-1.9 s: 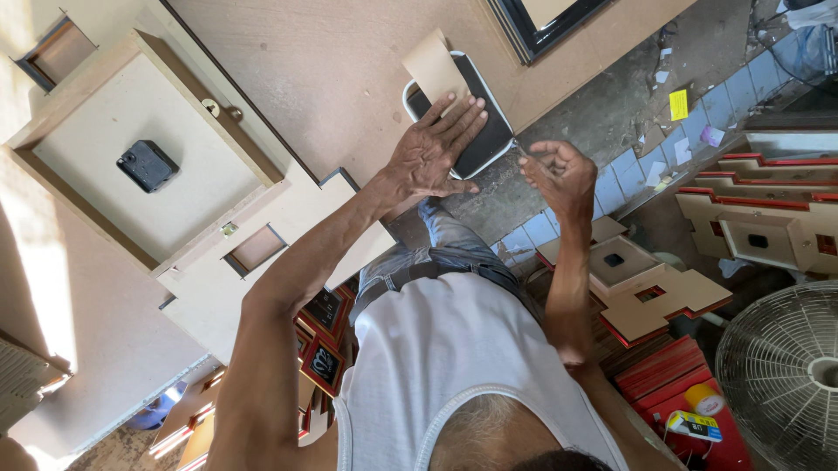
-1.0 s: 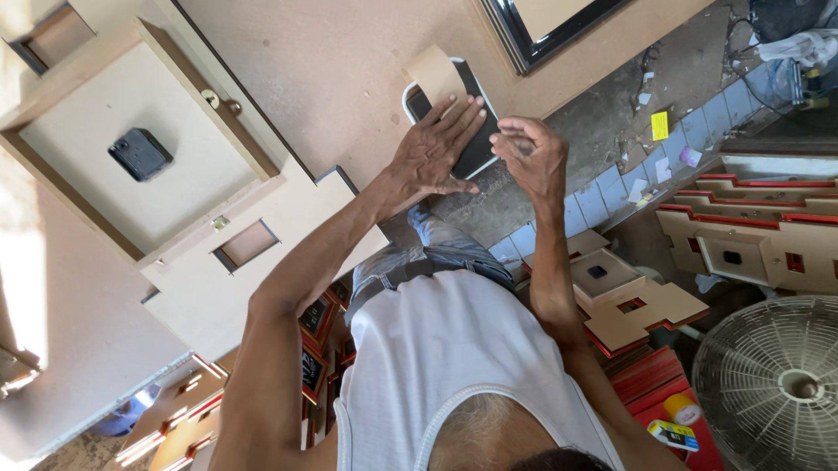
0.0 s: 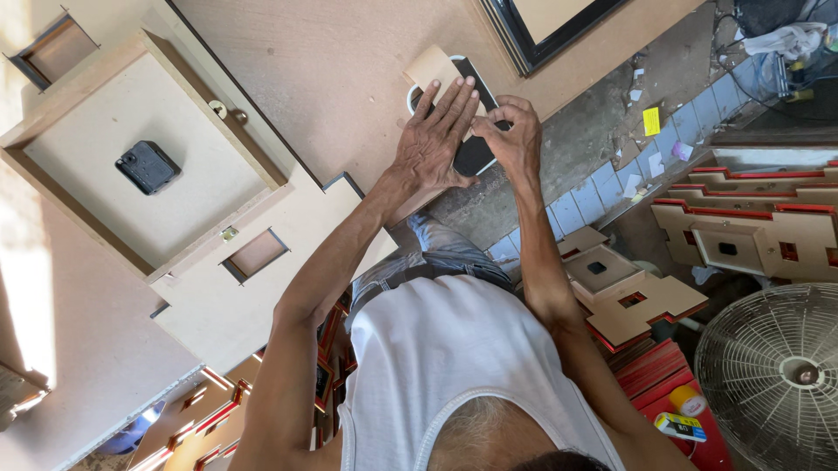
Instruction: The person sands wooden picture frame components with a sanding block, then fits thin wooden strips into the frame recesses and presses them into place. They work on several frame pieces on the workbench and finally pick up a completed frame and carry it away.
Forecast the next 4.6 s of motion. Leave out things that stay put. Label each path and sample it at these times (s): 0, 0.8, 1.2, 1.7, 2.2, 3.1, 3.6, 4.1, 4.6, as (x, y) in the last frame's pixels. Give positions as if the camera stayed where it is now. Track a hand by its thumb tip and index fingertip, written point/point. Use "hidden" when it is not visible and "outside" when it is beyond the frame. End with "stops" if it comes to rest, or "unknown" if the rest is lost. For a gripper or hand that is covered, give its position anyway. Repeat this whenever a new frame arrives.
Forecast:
brown paper tape strip: (448, 88) (474, 117) (479, 142) (485, 161) (475, 141) (466, 113) (479, 126) (482, 126) (491, 106)
white tray with black sponge pad: (460, 116) (460, 116) (460, 116) (468, 116) (468, 113) (452, 79) stops
left hand: (476, 198)/(473, 92) (482, 185)/(480, 92) (478, 179)/(486, 109) (506, 133)/(466, 81) (501, 124)/(458, 72) (462, 169)/(451, 56) (465, 118)/(463, 62) (468, 166)/(456, 53) (526, 178)/(547, 95)
right hand: (476, 125)/(490, 122) (506, 174)/(513, 170) (522, 207)/(524, 206) (519, 220)/(522, 221) (507, 194)/(508, 197) (509, 182)/(510, 182) (522, 197)/(523, 196) (525, 193)/(527, 195) (543, 166)/(550, 160)

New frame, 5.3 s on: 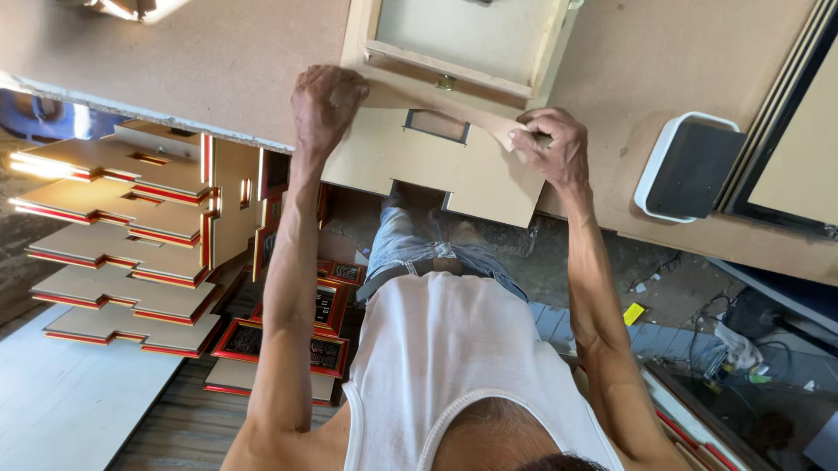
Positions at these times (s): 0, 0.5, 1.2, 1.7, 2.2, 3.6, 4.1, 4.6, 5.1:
brown paper tape strip: (436, 105) (444, 87) (450, 80) (449, 79) (448, 78) (435, 75) (453, 76) (458, 76) (453, 83)
left hand: (367, 84)/(361, 84) (371, 60)/(364, 51) (367, 49)/(363, 47) (366, 54)/(362, 49) (368, 50)/(363, 46) (388, 64)/(395, 44) (399, 63)/(402, 36) (388, 62)/(381, 41) (403, 72)/(401, 48)
right hand: (516, 134)/(526, 132) (530, 115)/(540, 114) (535, 107)/(539, 113) (534, 108)/(543, 112) (534, 107)/(586, 78) (468, 81)/(479, 78) (482, 86)/(499, 76) (517, 93)/(512, 85) (511, 104)/(509, 85)

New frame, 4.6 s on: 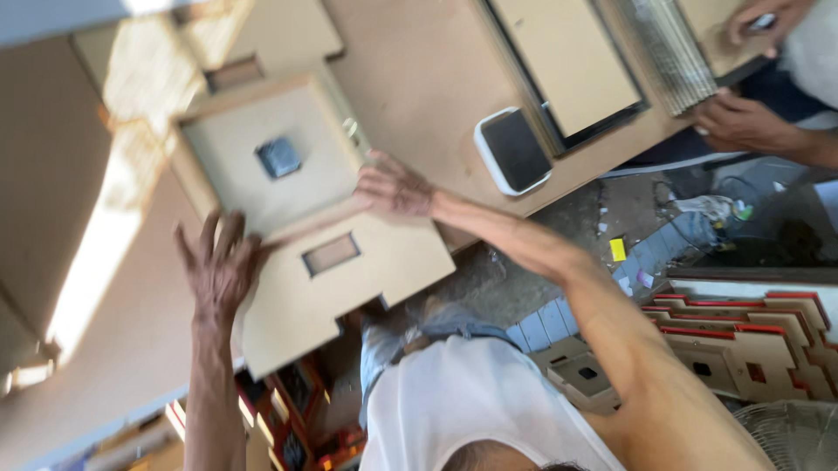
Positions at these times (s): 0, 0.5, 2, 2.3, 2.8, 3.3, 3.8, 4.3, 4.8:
left hand: (268, 248)/(252, 241) (284, 245)/(270, 233) (345, 264)/(313, 241) (361, 259)/(334, 231) (374, 255)/(340, 235) (379, 202)/(373, 188) (376, 206)/(366, 192) (355, 188)/(352, 174) (379, 199)/(378, 166)
right hand: (367, 198)/(359, 196) (370, 206)/(358, 197) (408, 239)/(402, 204) (421, 238)/(419, 205) (407, 232)/(403, 212) (391, 234)/(379, 218) (413, 195)/(412, 182) (430, 206)/(429, 192) (436, 201)/(434, 188)

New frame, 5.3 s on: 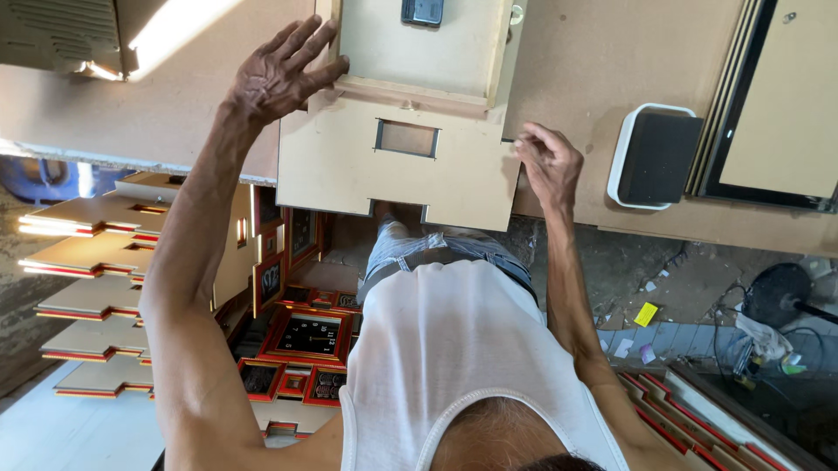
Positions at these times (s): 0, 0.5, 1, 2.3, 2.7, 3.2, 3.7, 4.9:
left hand: (311, 86)/(349, 54) (337, 81)/(325, 57) (339, 82)/(322, 56) (350, 94)/(324, 52) (348, 82)/(331, 51) (356, 74)/(327, 37) (357, 76)/(330, 40) (342, 131)/(329, 105)
right hand: (518, 142)/(526, 125) (486, 115)/(497, 124) (481, 120)/(494, 116) (500, 29)/(508, 7) (496, 35)/(509, 9) (492, 130)/(516, 98) (472, 157)/(506, 122) (404, 206)/(409, 145)

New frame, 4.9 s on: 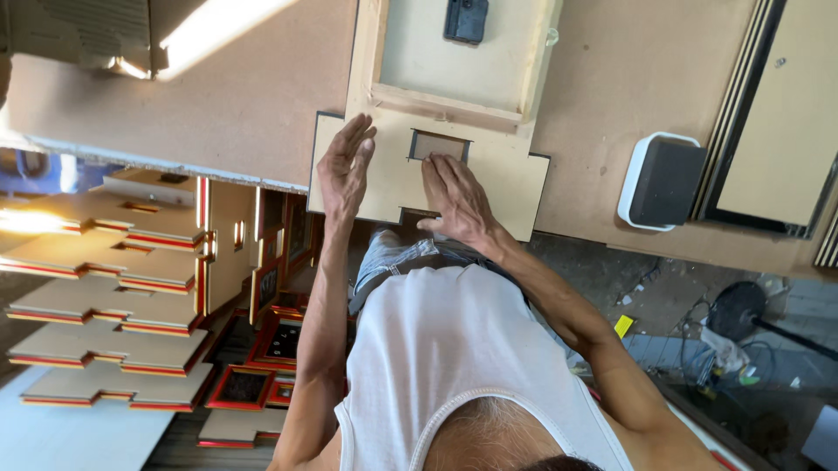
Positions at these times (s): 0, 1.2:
brown paper tape strip: (443, 113) (430, 223)
wooden wall clock frame with black mechanism: (463, 24) (429, 191)
left hand: (369, 141)/(354, 115) (413, 337)/(402, 331)
right hand: (420, 217)/(431, 159) (436, 285)/(411, 244)

